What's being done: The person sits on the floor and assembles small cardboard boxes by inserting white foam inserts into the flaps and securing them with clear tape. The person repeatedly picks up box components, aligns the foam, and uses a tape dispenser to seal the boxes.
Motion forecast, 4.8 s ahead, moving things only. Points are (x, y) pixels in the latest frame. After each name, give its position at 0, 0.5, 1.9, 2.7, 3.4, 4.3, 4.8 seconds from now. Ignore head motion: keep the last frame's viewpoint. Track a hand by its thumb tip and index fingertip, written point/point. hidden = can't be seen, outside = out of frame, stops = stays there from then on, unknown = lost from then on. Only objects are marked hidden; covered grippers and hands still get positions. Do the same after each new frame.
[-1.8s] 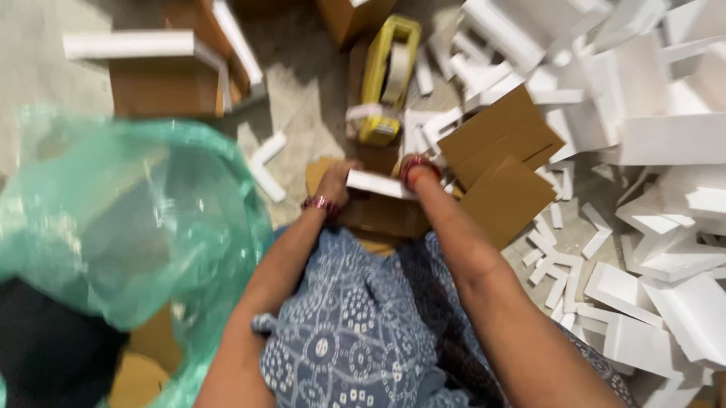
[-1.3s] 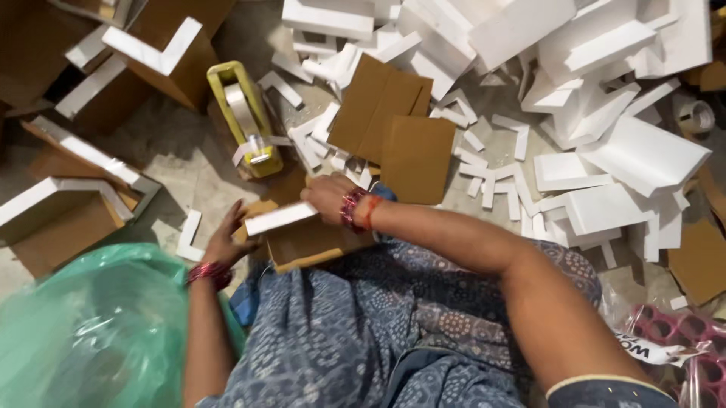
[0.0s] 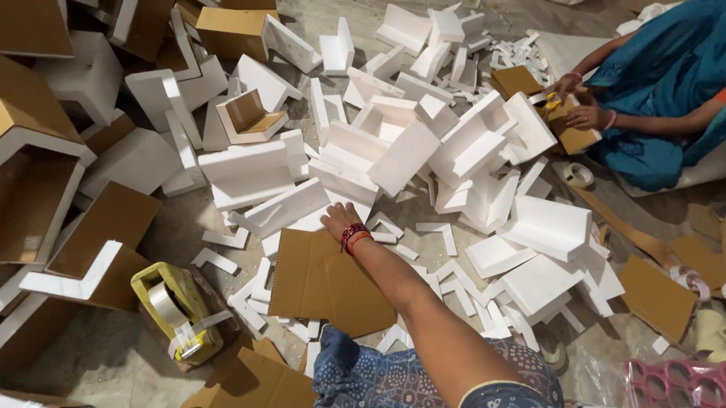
white L-shaped foam insert: (289, 212) (289, 215) (238, 401) (242, 388) (241, 385) (235, 371) (219, 374)
brown cardboard backing sheet: (259, 383) (259, 383) (188, 389) (193, 383) (193, 379) (196, 379) outside
creased brown cardboard liner: (357, 297) (357, 297) (357, 297) (339, 294) (317, 291) (231, 407) outside
right hand: (332, 222)/(327, 222) (315, 209)/(296, 199) (227, 380)/(198, 371) (369, 276)/(361, 253) (362, 274)/(360, 255) (275, 354)/(266, 325) (243, 363)/(214, 356)

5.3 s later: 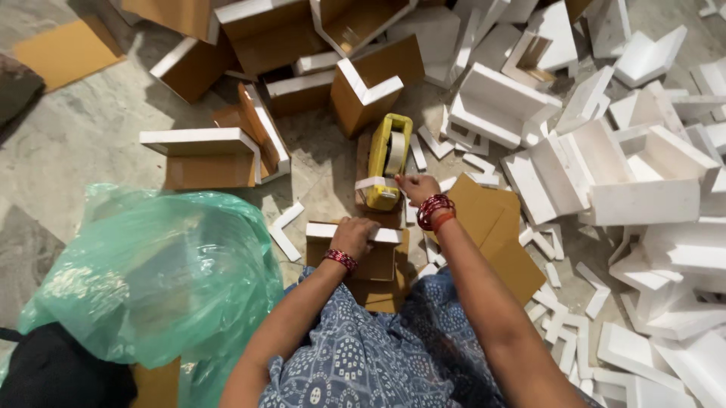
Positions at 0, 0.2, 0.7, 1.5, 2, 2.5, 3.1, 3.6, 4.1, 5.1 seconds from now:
white L-shaped foam insert: (354, 233) (357, 241) (358, 233) (360, 238) (360, 240) (365, 240) (401, 243) (407, 246) (397, 244) (381, 243)
creased brown cardboard liner: (363, 258) (362, 267) (368, 259) (373, 262) (369, 266) (368, 269) (391, 270) (407, 268) (389, 272) (384, 275)
left hand: (370, 245)/(376, 231) (374, 247)/(380, 233) (375, 241)/(381, 225) (373, 248)/(382, 229) (374, 250)/(385, 235) (356, 240)/(366, 225) (373, 243)/(377, 226) (370, 248)/(379, 227) (376, 251)/(372, 237) (366, 245)/(367, 232)
right hand: (399, 180)/(404, 185) (392, 187)/(394, 193) (397, 257)/(398, 254) (396, 214)/(401, 217) (393, 238)/(397, 239) (406, 245)/(399, 230) (401, 183)/(405, 193) (376, 252)/(374, 253) (399, 227)/(402, 226) (388, 256)/(387, 236)

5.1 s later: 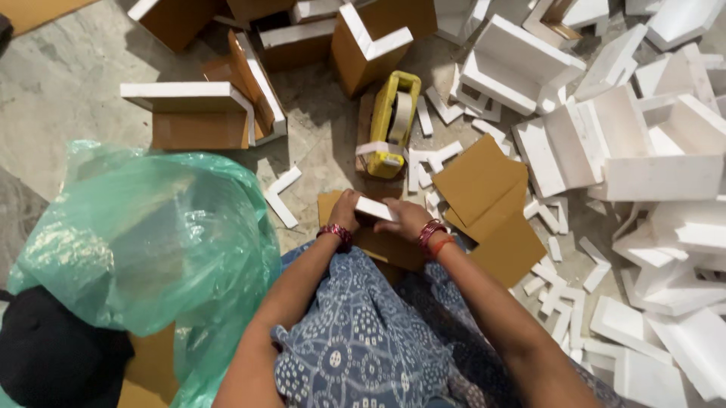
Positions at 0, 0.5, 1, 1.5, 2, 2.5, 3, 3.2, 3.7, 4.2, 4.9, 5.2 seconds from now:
white L-shaped foam insert: (379, 211) (428, 187) (355, 187) (358, 186) (357, 191) (358, 191) (356, 200) (358, 199) (400, 196) (408, 201) (399, 203) (400, 201)
creased brown cardboard liner: (383, 241) (422, 206) (363, 216) (365, 215) (369, 220) (368, 219) (366, 229) (368, 229) (394, 221) (402, 223) (389, 228) (387, 227)
left hand: (364, 213)/(364, 200) (400, 206)/(392, 180) (360, 193)/(371, 187) (364, 195)/(375, 185) (361, 202)/(376, 186) (362, 201)/(376, 191) (361, 193)/(372, 193) (362, 197)/(371, 196) (364, 194)/(369, 176) (369, 204)/(375, 183) (371, 210)/(370, 197) (371, 206)/(369, 192)
right hand: (386, 223)/(385, 203) (436, 203)/(448, 198) (411, 143)/(411, 150) (400, 225)/(397, 226) (402, 209)/(404, 200) (392, 178)/(392, 179) (401, 184)/(403, 182) (397, 220)/(396, 198) (403, 135)/(410, 142) (375, 223)/(373, 225) (398, 189)/(399, 187) (381, 172)/(381, 172)

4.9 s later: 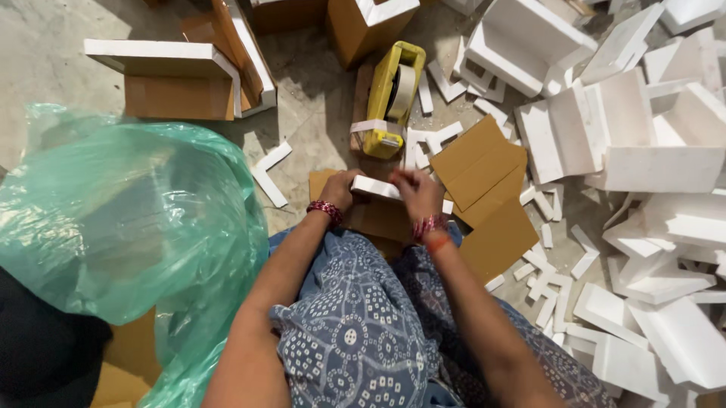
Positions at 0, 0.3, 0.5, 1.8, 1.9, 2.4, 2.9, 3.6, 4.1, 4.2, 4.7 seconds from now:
white L-shaped foam insert: (558, 136) (558, 136) (558, 136) (558, 136) (558, 136) (553, 134) (387, 215) (392, 200) (388, 202) (388, 199) (388, 188)
brown cardboard backing sheet: hidden hidden hidden (369, 204) (369, 204) (371, 196) (374, 178) (379, 170) (379, 174) (378, 171) (389, 179)
creased brown cardboard liner: (475, 161) (475, 161) (475, 161) (475, 161) (475, 161) (475, 161) (475, 161) (475, 161) (462, 158) (459, 158) (391, 215)
left hand: (366, 198)/(366, 184) (366, 194)/(364, 180) (369, 199)/(363, 175) (337, 199)/(335, 168) (337, 200)/(335, 170) (335, 187)/(329, 164) (343, 169)/(341, 153) (359, 192)/(368, 176) (356, 191)/(369, 177) (355, 190)/(369, 174) (373, 190)/(376, 176)
right hand: (395, 178)/(397, 176) (378, 159)/(378, 159) (371, 180)/(374, 177) (547, 148)/(576, 123) (548, 154)/(585, 128) (566, 160)/(583, 144) (412, 208)/(405, 194) (424, 179)/(429, 160) (445, 180)/(487, 168) (460, 178)/(489, 176) (408, 214)/(403, 210)

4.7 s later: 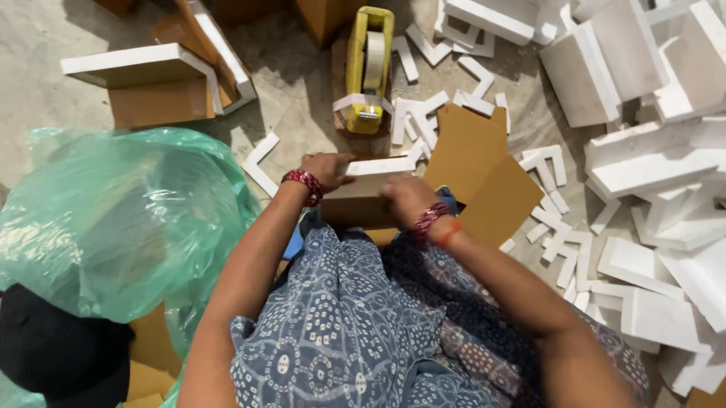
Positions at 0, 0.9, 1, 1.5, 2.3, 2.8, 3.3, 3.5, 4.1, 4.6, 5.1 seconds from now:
white L-shaped foam insert: (365, 171) (360, 164) (360, 163) (339, 161) (341, 166) (344, 168) (339, 180) (346, 180) (341, 169) (380, 167) (390, 172)
brown cardboard backing sheet: (369, 159) (320, 153) (320, 155) hidden hidden hidden hidden hidden hidden hidden hidden
creased brown cardboard liner: (363, 204) (370, 189) (366, 190) (353, 187) (351, 193) (356, 195) (352, 204) (359, 207) (346, 199) (372, 196) (393, 196)
left hand: (352, 173)/(355, 157) (344, 165)/(347, 160) (343, 164)/(347, 159) (358, 167)/(368, 151) (352, 169)/(359, 156) (352, 174)/(362, 157) (351, 171)/(355, 165) (355, 174)/(358, 171) (312, 176)/(313, 160) (349, 169)/(351, 148) (347, 175)/(359, 152)
right hand: (390, 196)/(385, 193) (398, 178)/(407, 140) (405, 169)/(411, 129) (388, 170)/(383, 143) (386, 198)/(385, 201) (399, 174)/(396, 170) (375, 164)/(381, 163) (377, 167)/(381, 165) (382, 171)/(376, 154) (369, 87)/(381, 98) (355, 181)/(357, 183)

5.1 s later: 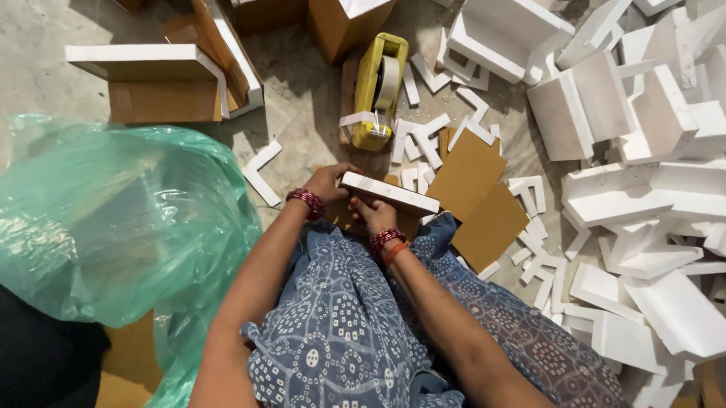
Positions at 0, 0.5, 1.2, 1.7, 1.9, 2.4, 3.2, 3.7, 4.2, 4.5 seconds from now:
white L-shaped foam insert: (389, 193) (381, 192) (372, 195) (374, 173) (405, 168) (339, 172) (335, 173) (337, 178) (337, 183) (339, 173)
creased brown cardboard liner: (391, 215) (375, 221) (373, 222) (377, 206) (398, 191) (349, 201) (349, 203) (352, 206) (349, 213) (338, 199)
left hand: (347, 193)/(360, 172) (357, 195)/(353, 180) (345, 198)/(350, 178) (359, 188)/(342, 160) (380, 177)/(368, 159) (354, 182)/(363, 166) (353, 187)/(363, 166) (352, 174)/(360, 167) (356, 193)/(359, 181) (304, 177)/(308, 160)
right hand: (353, 199)/(353, 201) (382, 175)/(384, 175) (383, 193)/(389, 187) (396, 201)/(402, 175) (409, 191)/(423, 189) (379, 108)/(382, 116) (381, 189)/(383, 182) (370, 175)/(374, 176) (371, 203)/(379, 177) (383, 184)/(374, 160)

